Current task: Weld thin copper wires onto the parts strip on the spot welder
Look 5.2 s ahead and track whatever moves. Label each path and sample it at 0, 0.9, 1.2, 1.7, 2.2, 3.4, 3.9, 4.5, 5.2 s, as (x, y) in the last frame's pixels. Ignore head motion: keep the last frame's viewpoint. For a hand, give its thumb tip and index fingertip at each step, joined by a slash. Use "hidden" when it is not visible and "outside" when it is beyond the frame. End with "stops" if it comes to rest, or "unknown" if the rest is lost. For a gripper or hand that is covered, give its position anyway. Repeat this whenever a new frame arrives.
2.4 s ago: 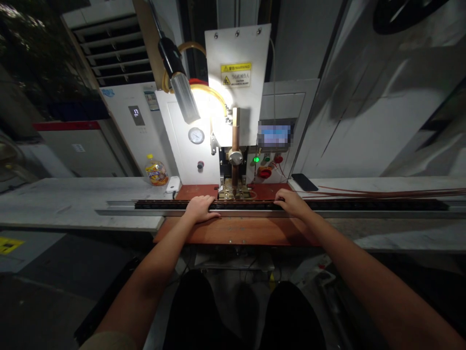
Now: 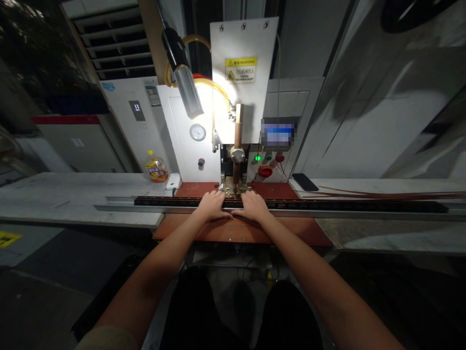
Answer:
long aluminium rail with dark parts strip and copper wire: (288, 206) (283, 207) (274, 207) (265, 206) (267, 206) (267, 206) (262, 206) (262, 207) (259, 206)
left hand: (233, 218)/(224, 199) (233, 213)/(225, 200) (223, 213)/(216, 201) (219, 212)/(213, 200) (219, 212)/(213, 200) (234, 212)/(224, 201) (225, 212)/(216, 202) (227, 212)/(218, 201) (238, 213)/(228, 201)
right hand: (231, 212)/(242, 199) (239, 211)/(247, 199) (244, 212)/(253, 199) (241, 212)/(252, 202) (241, 211)/(252, 202) (241, 211)/(249, 199) stops

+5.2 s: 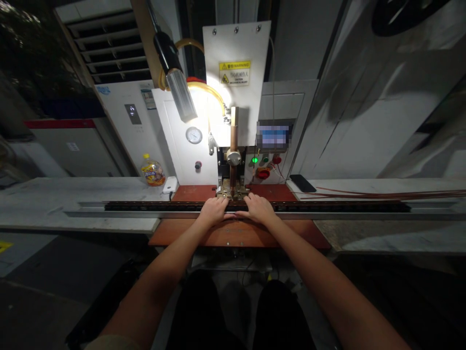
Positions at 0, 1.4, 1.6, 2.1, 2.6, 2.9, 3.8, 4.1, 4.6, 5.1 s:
long aluminium rail with dark parts strip and copper wire: (256, 209) (243, 210) (242, 210) (241, 210) (232, 211) (233, 210) (235, 211) (232, 210) (223, 210) (217, 211)
left hand: (236, 216)/(226, 205) (225, 216)/(215, 205) (224, 216)/(215, 206) (224, 216)/(215, 205) (215, 216)/(207, 206) (214, 216)/(206, 206) (235, 219)/(226, 204) (236, 218)/(225, 205) (226, 218)/(216, 206) (218, 218)/(208, 208)
right hand: (236, 211)/(246, 203) (242, 216)/(253, 204) (243, 216)/(253, 205) (244, 217)/(252, 203) (249, 217)/(259, 204) (248, 216)/(259, 206) (248, 215)/(259, 206) (248, 215)/(258, 205) (248, 216)/(256, 203) (243, 216)/(254, 205)

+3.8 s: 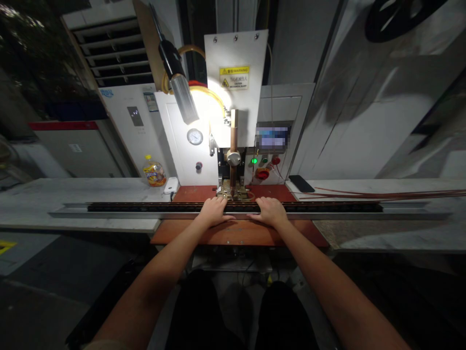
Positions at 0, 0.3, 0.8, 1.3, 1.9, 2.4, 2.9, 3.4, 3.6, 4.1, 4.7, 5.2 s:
long aluminium rail with dark parts strip and copper wire: (235, 210) (232, 210) (223, 210) (218, 210) (220, 210) (219, 210) (212, 211) (205, 210) (206, 210) (205, 210) (200, 210) (189, 209)
left hand: (236, 218)/(226, 204) (236, 217)/(225, 205) (227, 217)/(217, 206) (219, 217)/(209, 207) (225, 219)/(217, 204) (235, 218)/(225, 204) (227, 217)/(218, 206) (218, 216)/(214, 201) (219, 216)/(214, 201) (233, 218)/(223, 204) (231, 217)/(220, 205) (216, 215)/(206, 205)

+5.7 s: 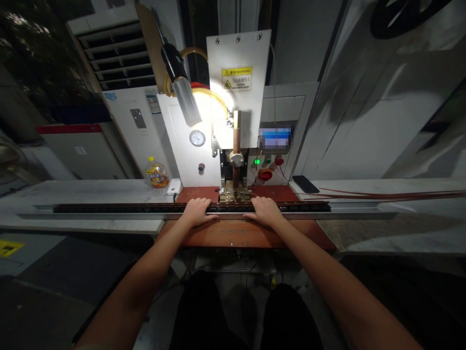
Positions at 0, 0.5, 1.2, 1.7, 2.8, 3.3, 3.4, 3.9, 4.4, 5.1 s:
long aluminium rail with dark parts strip and copper wire: (193, 210) (192, 210) (179, 210) (173, 211) (168, 211) (160, 211) stops
left hand: (218, 217)/(210, 206) (238, 217)/(227, 204) (223, 217)/(212, 206) (215, 217)/(205, 207) (235, 216)/(226, 205) (226, 216)/(217, 205) stops
right hand: (243, 215)/(254, 205) (243, 215)/(254, 205) (249, 219)/(254, 204) (242, 216)/(252, 205) (249, 216)/(249, 203) (253, 216)/(260, 202) (253, 215)/(260, 203) (254, 214)/(257, 198) (261, 206)/(262, 204) (263, 203)/(262, 206)

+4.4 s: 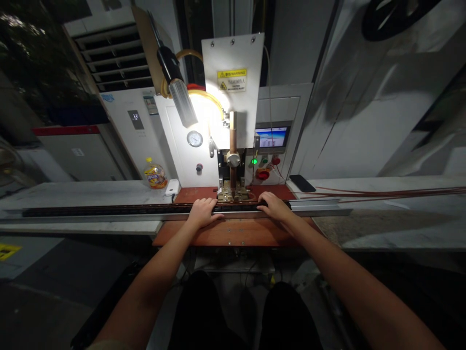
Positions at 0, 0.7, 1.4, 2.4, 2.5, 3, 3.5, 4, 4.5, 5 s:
left hand: (224, 216)/(217, 203) (224, 216)/(217, 203) (224, 216)/(217, 203) (218, 218)/(216, 199) (214, 218)/(209, 199) (211, 217)/(205, 206) (212, 217)/(204, 208) (210, 222)/(208, 204) (187, 215)/(181, 207) (186, 214)/(183, 206)
right hand: (258, 205)/(259, 203) (260, 202)/(259, 205) (240, 217)/(248, 200) (232, 217)/(241, 202) (231, 217)/(238, 201) (205, 220)/(209, 202) (206, 218)/(211, 201) (210, 217)/(219, 207) stops

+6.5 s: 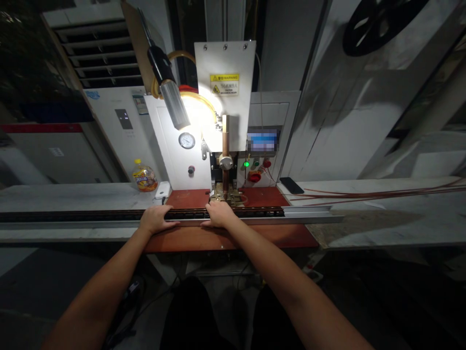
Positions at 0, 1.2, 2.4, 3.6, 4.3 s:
long aluminium rail with dark parts strip and copper wire: (139, 217) (138, 216) (136, 217) (131, 217) (128, 217)
left hand: (177, 222)/(173, 211) (178, 221)/(172, 211) (217, 222)/(208, 211) (225, 224)/(217, 210) (223, 224)/(215, 209)
right hand: (201, 227)/(209, 211) (191, 223)/(201, 211) (217, 220)/(220, 208) (232, 223)/(240, 210) (231, 223)/(239, 210)

